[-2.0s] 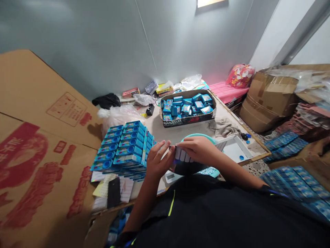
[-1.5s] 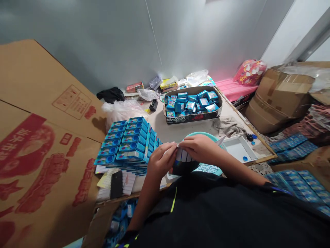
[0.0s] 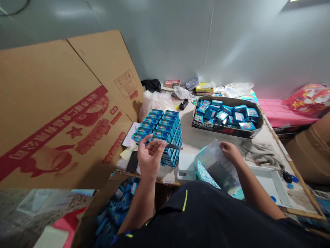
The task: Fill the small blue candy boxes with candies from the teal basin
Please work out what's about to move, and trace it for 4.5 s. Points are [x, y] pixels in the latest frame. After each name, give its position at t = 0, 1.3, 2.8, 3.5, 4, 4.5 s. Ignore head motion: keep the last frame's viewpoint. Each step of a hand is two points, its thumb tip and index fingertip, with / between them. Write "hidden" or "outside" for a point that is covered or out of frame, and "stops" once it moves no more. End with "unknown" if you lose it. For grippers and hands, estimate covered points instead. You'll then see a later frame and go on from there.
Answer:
holographic sticker sheet: [219, 167] [218, 156] [229, 155] [238, 137] [254, 147] [265, 149]
holographic sticker strip: [171, 146] [162, 132] [174, 132] stops
left hand: [164, 143]/[152, 136] [160, 130]/[158, 126] [205, 147]/[203, 146] [210, 142]/[199, 141] [214, 143]/[206, 140] [214, 142]/[208, 127]
right hand: [220, 146]/[217, 146] [167, 134]/[173, 135] [231, 168]/[237, 163] [237, 157]/[241, 146] [249, 161]/[250, 151] [267, 172]/[271, 157]

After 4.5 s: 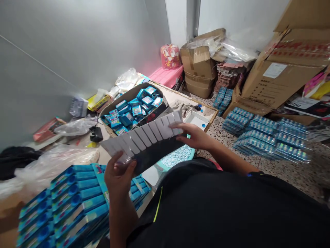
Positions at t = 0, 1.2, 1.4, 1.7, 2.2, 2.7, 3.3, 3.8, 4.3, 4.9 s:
holographic sticker sheet: [146, 143] [168, 164] [170, 164] [175, 159] [172, 158] [168, 157] stops
left hand: [137, 160]/[122, 152] [161, 153]/[161, 154] [162, 150]/[164, 142] [167, 152]/[170, 143] [165, 150]/[167, 142] [165, 155]/[165, 145] stops
right hand: [177, 140]/[169, 130] [170, 148]/[172, 149] [168, 148]/[172, 150] [171, 141]/[173, 146] [167, 143]/[168, 146] [165, 143]/[165, 146] stops

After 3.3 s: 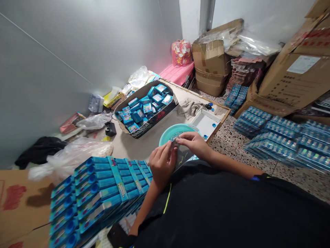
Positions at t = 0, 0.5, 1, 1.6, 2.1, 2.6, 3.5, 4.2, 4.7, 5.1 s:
left hand: [174, 150]/[173, 142] [174, 151]/[176, 143] [174, 151]/[175, 142] [174, 152]/[175, 143] [173, 152]/[171, 143] [173, 152]/[171, 144] [172, 149]/[171, 146] [173, 152]/[174, 147] [174, 153]/[175, 148] [177, 154]/[177, 151]

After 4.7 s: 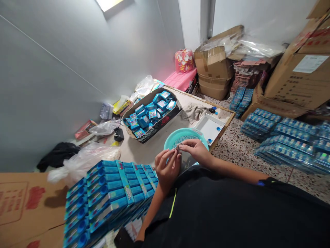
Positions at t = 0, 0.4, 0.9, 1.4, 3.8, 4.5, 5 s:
holographic sticker sheet: [186, 161] [187, 159] [185, 161] [190, 155] [181, 148] [142, 153] [155, 147]
holographic sticker strip: hidden hidden hidden [134, 188] [97, 210] stops
left hand: [177, 156]/[179, 151] [180, 158]/[180, 154] [178, 153]/[178, 150] [118, 193]/[108, 195] [114, 211]/[115, 219] [154, 151]/[160, 147] [163, 162]/[161, 176]
right hand: [178, 147]/[178, 150] [179, 146]/[178, 149] [179, 147]/[178, 150] [197, 143]/[197, 138] [182, 140]/[179, 140] [164, 159]/[159, 155] [173, 145]/[172, 145]

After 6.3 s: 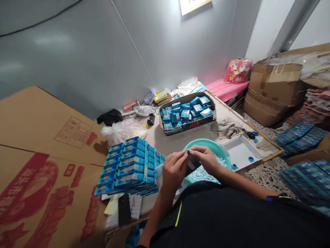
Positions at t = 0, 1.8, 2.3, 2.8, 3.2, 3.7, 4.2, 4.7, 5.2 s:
holographic sticker sheet: [180, 167] [192, 158] [198, 173] [198, 173] [198, 173] [198, 173] [196, 169] [203, 170] [201, 163]
holographic sticker strip: hidden hidden [131, 160] [124, 153] [129, 157] [135, 154] stops
left hand: [186, 160]/[189, 154] [189, 171]/[188, 174] [134, 155]/[129, 159] [126, 151]/[125, 154] [130, 154]/[129, 157] unknown
right hand: [188, 152]/[188, 156] [202, 147]/[201, 146] [163, 156]/[160, 147] [132, 153]/[134, 148] [135, 154]/[141, 151] [198, 142]/[202, 143] [213, 162]/[213, 155] [214, 166]/[212, 163] [211, 160]/[209, 158]

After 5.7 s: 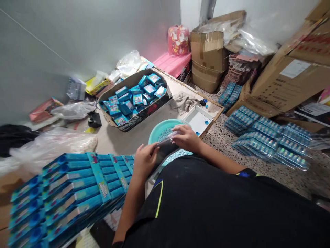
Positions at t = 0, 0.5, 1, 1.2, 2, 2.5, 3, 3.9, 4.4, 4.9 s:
holographic sticker sheet: [164, 150] [159, 148] [163, 154] [164, 153] [162, 141] [163, 148] [154, 162] stops
holographic sticker strip: hidden hidden hidden hidden hidden hidden [86, 183] [35, 195] [64, 179] [63, 185]
left hand: [157, 149]/[159, 144] [153, 148]/[154, 144] [160, 149]/[162, 144] [160, 148]/[161, 143] [158, 141]/[157, 135] [158, 146]/[160, 146] [73, 186]/[89, 178] [15, 196]/[41, 187] [52, 178]/[50, 176] [46, 192]/[44, 186]
right hand: [173, 143]/[172, 143] [170, 139]/[163, 127] [167, 143]/[160, 138] [168, 143]/[161, 139] [180, 132]/[177, 128] [160, 149]/[153, 146] [89, 188]/[102, 182] [31, 200]/[68, 188] [59, 184]/[83, 175] [68, 181]/[90, 175]

